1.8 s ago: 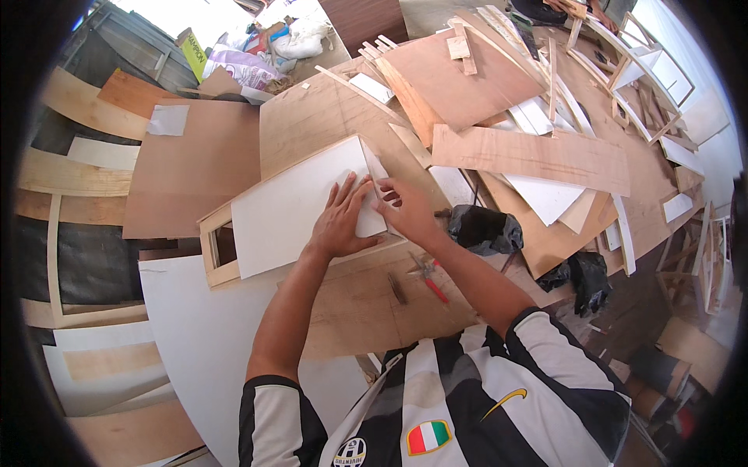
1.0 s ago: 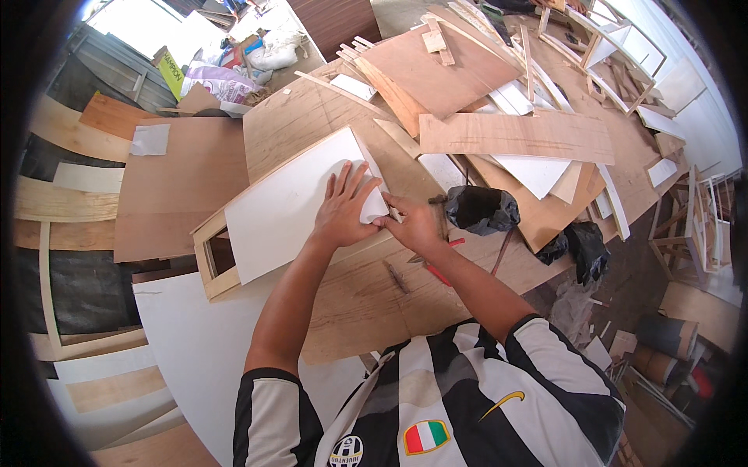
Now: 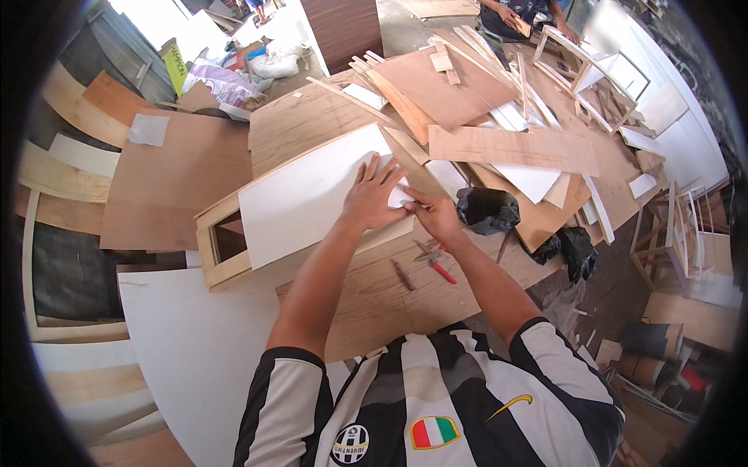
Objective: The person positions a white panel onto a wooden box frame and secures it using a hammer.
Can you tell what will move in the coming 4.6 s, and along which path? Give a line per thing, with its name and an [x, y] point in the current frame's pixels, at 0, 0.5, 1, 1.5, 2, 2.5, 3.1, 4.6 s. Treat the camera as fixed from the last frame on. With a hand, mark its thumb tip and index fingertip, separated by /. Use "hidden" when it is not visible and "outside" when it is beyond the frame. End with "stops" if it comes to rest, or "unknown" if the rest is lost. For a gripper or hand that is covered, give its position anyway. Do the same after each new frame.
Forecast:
left hand: [405, 210]/[402, 171] [417, 210]/[405, 162] [415, 212]/[404, 175] [412, 212]/[402, 165] [409, 213]/[402, 171] [403, 218]/[399, 172] [343, 236]/[337, 196] unknown
right hand: [405, 206]/[405, 186] [342, 202]/[334, 190] [331, 174]/[325, 165] [316, 187]/[313, 181] [407, 178]/[408, 169] [403, 211]/[398, 187] [406, 204]/[403, 182] [424, 244]/[435, 237]

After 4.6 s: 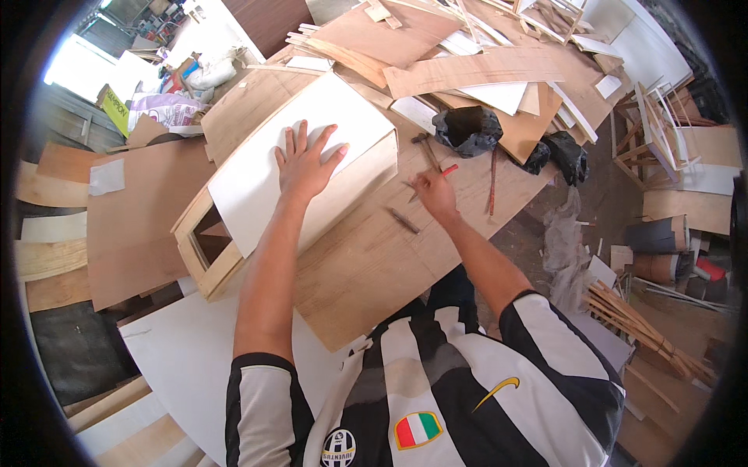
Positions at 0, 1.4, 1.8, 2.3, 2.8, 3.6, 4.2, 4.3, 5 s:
white panel: hidden [297, 156] [295, 153] [297, 160] [304, 160] [316, 169] stops
red-handled snips: [435, 180] [432, 208] [427, 227] [447, 241] [366, 232] [338, 210] [333, 193] stops
right hand: [412, 183]/[421, 174] [428, 219]/[449, 213] [423, 238]/[452, 227] [434, 247]/[449, 250] [361, 223]/[365, 235] [327, 203]/[341, 222] [320, 186]/[336, 211] [321, 187]/[334, 211] [325, 186]/[325, 207]

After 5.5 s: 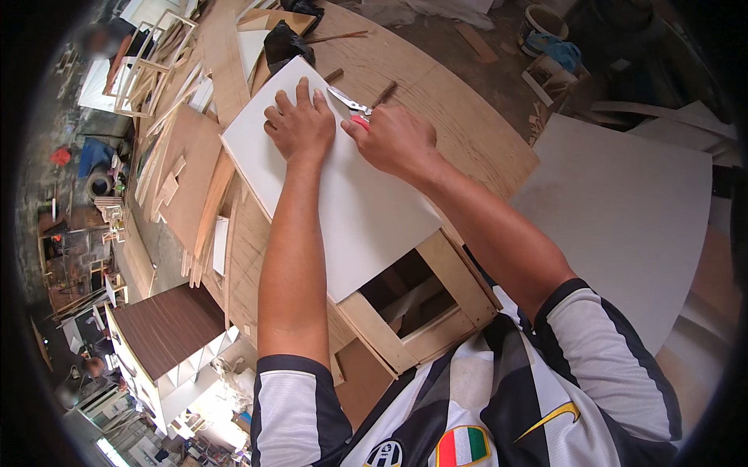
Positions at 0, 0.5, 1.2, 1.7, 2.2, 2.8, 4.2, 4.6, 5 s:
red-handled snips: [356, 110] [363, 109] [355, 103] [363, 86] [352, 102] [375, 93] [370, 114] [365, 113] [361, 112]
right hand: [348, 128]/[375, 137] [352, 117]/[376, 133] [345, 116]/[372, 125] [353, 94]/[377, 117] [344, 115]/[373, 124] [361, 100]/[383, 121] [359, 124]/[384, 135] [354, 127]/[378, 132] [355, 127]/[376, 133]

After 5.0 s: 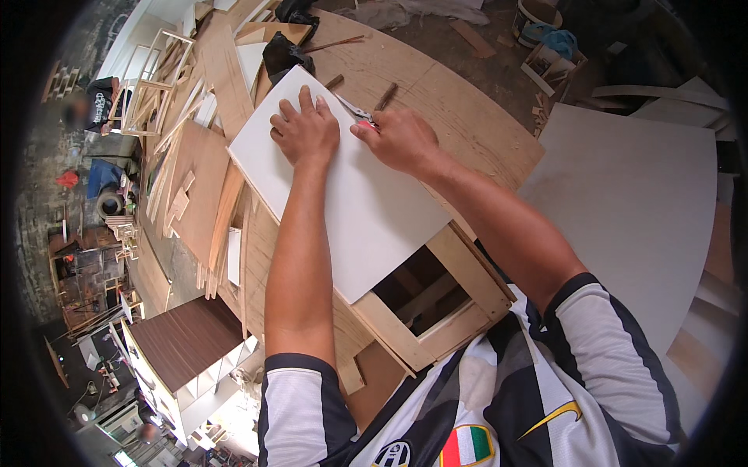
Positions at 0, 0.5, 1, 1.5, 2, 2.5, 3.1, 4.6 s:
red-handled snips: [361, 116] [370, 122] [366, 120] [374, 126] [372, 127] [371, 124] [364, 119] [357, 110]
right hand: [357, 130]/[378, 135] [363, 134]/[381, 138] [363, 134]/[381, 142] [371, 141]/[388, 143] [368, 138]/[386, 144] [364, 136]/[382, 141] [362, 134]/[380, 139] [350, 122]/[368, 128]

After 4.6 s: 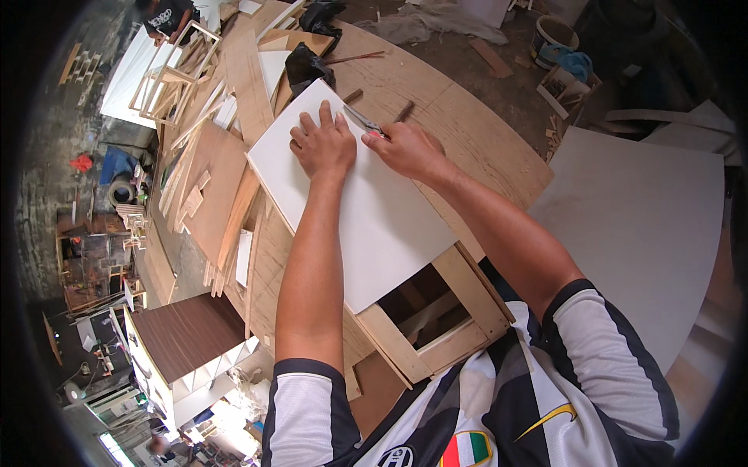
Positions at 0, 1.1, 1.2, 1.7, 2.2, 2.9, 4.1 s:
red-handled snips: [374, 127] [365, 116] [367, 117] [362, 115] [359, 114] [367, 123] [381, 128]
right hand: [366, 139]/[384, 145] [359, 129]/[378, 136] [360, 127]/[379, 136] [356, 125]/[374, 133] [356, 126]/[375, 130] [362, 134]/[382, 142] [375, 138]/[390, 152]

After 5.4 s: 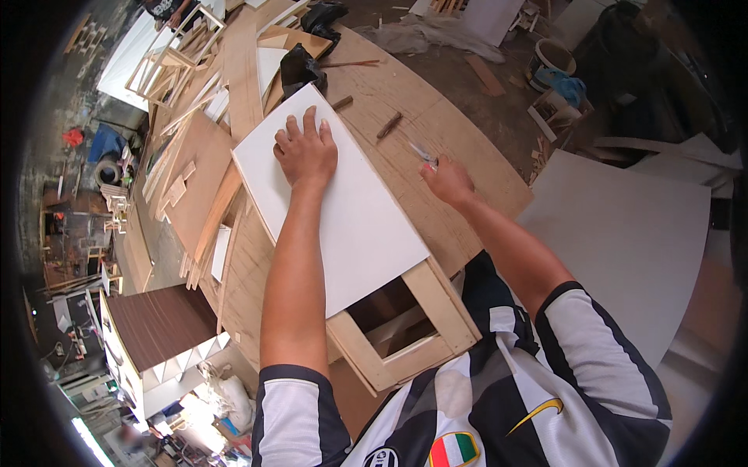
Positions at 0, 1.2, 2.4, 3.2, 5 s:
red-handled snips: [427, 158] [428, 138] stops
small brown hand tool: [389, 126] [392, 121] [349, 91] [351, 97] [351, 82]
left hand: [323, 125]/[308, 110] [319, 145]/[309, 128] [317, 150]/[309, 129] unknown
right hand: [422, 168]/[437, 165] [397, 143]/[391, 138] [353, 138]/[333, 131] [354, 152]/[334, 139] [351, 114]/[344, 112]

